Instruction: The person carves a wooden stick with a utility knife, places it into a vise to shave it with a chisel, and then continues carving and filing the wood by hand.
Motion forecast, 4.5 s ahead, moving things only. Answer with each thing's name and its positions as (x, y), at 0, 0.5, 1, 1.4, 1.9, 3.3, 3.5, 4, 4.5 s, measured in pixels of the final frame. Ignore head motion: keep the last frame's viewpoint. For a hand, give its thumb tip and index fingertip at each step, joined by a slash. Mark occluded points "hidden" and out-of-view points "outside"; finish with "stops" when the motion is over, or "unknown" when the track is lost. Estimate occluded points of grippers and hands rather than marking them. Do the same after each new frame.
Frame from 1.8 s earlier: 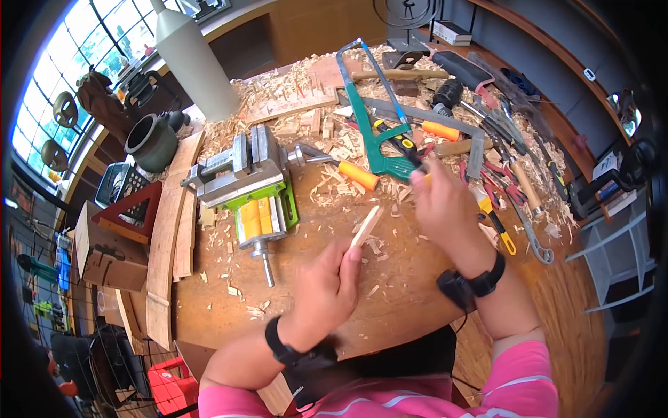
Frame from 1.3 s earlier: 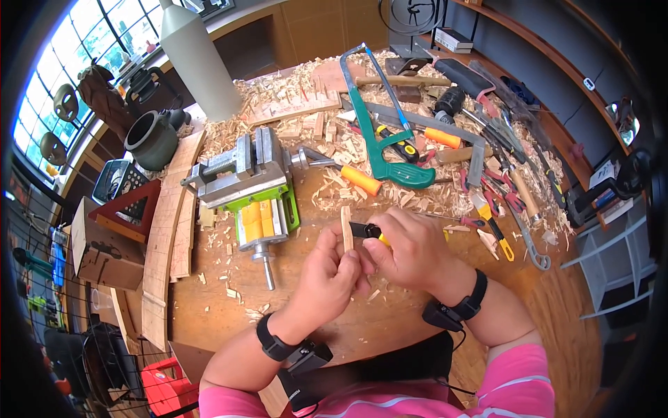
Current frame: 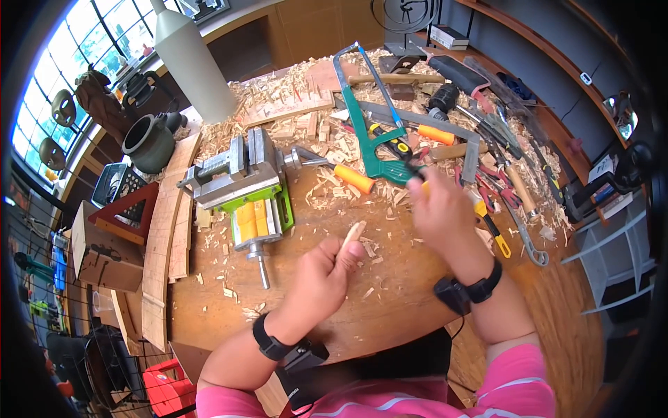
small carved wooden stick: (352, 238) (348, 221) (355, 246) (350, 231) (375, 244) (348, 217) (346, 219) (333, 239) (306, 233)
yellow utility knife: (426, 188) (376, 243) (423, 172) (411, 197) (412, 203) (417, 204) (415, 207) (396, 222) (389, 243)
left hand: (360, 248)/(355, 262) (349, 239)/(358, 243) (352, 241)/(345, 268) (345, 241)/(350, 240) (368, 264)/(386, 248) (306, 214)/(312, 204) (303, 211)/(311, 200) (283, 204)/(294, 200) (256, 184)/(268, 209)
right hand: (412, 185)/(422, 177) (355, 244)/(366, 229) (390, 193)/(402, 192) (381, 193)/(391, 189) (380, 203)/(386, 204) (380, 209)/(387, 198) (379, 212)/(385, 200) (385, 233)/(380, 208) (348, 266)/(344, 227)

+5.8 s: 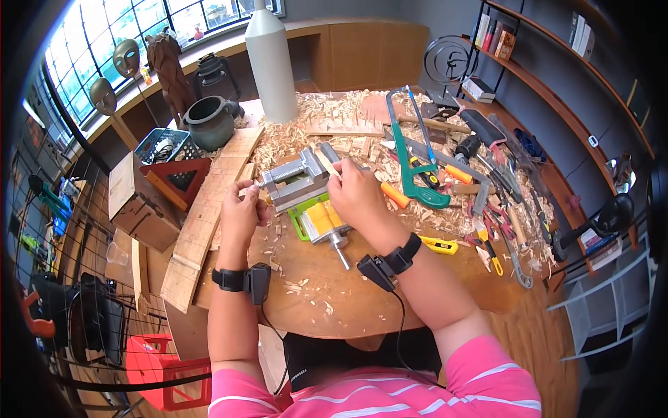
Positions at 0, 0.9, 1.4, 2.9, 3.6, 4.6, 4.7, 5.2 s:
small carved wooden stick: (329, 166) (328, 166) (324, 162) stops
left hand: (254, 184)/(256, 184) (248, 174)/(252, 190) (249, 178)/(260, 192) (257, 198)/(258, 198) (250, 188)/(257, 185) stops

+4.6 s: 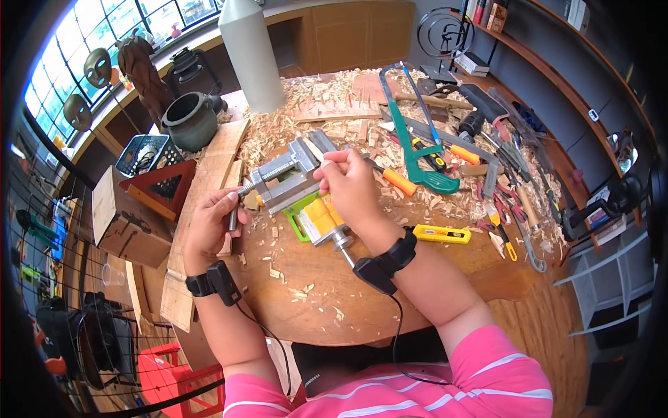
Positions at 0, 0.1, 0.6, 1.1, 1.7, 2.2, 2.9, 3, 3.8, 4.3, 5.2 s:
left hand: (233, 192)/(245, 188) (232, 192)/(244, 188) (236, 193)/(247, 191) (239, 201)/(248, 192) (241, 196)/(247, 190) (238, 192)/(228, 167) (213, 198)/(236, 194) (209, 197)/(237, 190) (255, 218)/(255, 196) (244, 186)/(244, 173) (227, 188)/(243, 208)

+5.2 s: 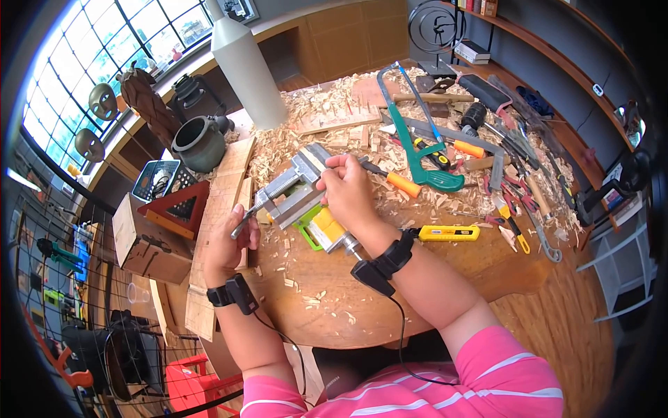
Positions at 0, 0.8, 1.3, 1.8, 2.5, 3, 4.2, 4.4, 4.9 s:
metal vise with green and yellow base: (300, 195) (304, 196) (303, 194) (303, 195) (303, 197) (302, 197) (319, 191) stops
left hand: (237, 207)/(253, 224) (236, 210)/(249, 226) (239, 214)/(255, 217) (242, 222)/(249, 211) (268, 221)/(254, 211) (261, 222)/(249, 208) (319, 180)/(288, 168) stops
right hand: (324, 171)/(327, 164) (289, 142)/(295, 146) (291, 144)/(298, 147) (291, 144)/(298, 147) (291, 142)/(298, 145) (323, 146)/(328, 132) (528, 198)/(531, 193) (532, 200)/(535, 197) (544, 213)/(549, 209)

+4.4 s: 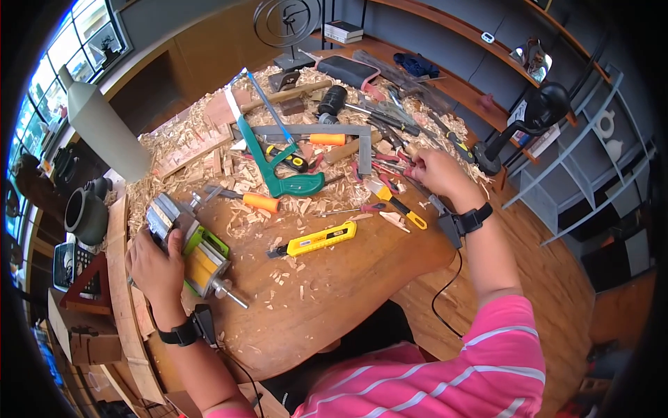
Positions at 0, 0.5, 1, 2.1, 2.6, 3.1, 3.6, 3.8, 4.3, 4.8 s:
metal file with wooden handle: (406, 146) (410, 149) (411, 149) (279, 256) (215, 264) (209, 256) (207, 253) (205, 261) (207, 257) (202, 252)
right hand: (415, 172)/(418, 167) (433, 182)/(438, 176) (435, 184)/(442, 182) (336, 298)/(324, 262) (263, 307)/(248, 274) (251, 296)/(233, 264) (250, 294)/(230, 260) (247, 299)/(220, 265) (252, 299)/(229, 263) (246, 294)/(225, 259)

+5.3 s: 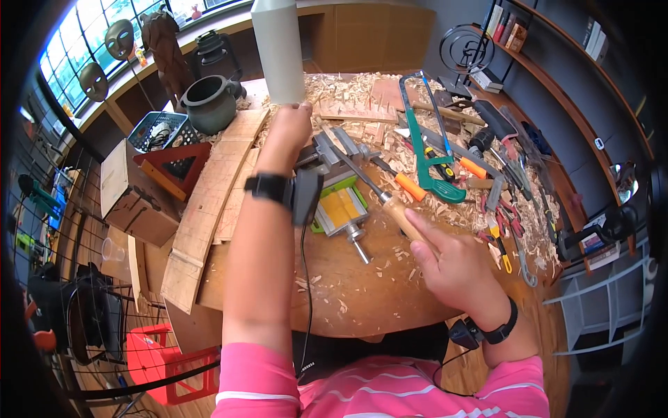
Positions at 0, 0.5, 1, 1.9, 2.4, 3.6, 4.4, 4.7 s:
metal file with wooden handle: (385, 198) (387, 192) (384, 192) (386, 193) (382, 188) (372, 178) (378, 178) (391, 192)
left hand: (305, 100)/(292, 98) (322, 110)/(324, 125) (322, 110)/(325, 118) stops
right hand: (415, 247)/(409, 212) (415, 243)/(411, 206) (410, 245)/(406, 209) (411, 243)/(408, 207) (409, 241)/(405, 200) (398, 225)/(394, 189) (405, 222)/(401, 190) (416, 243)/(414, 207)

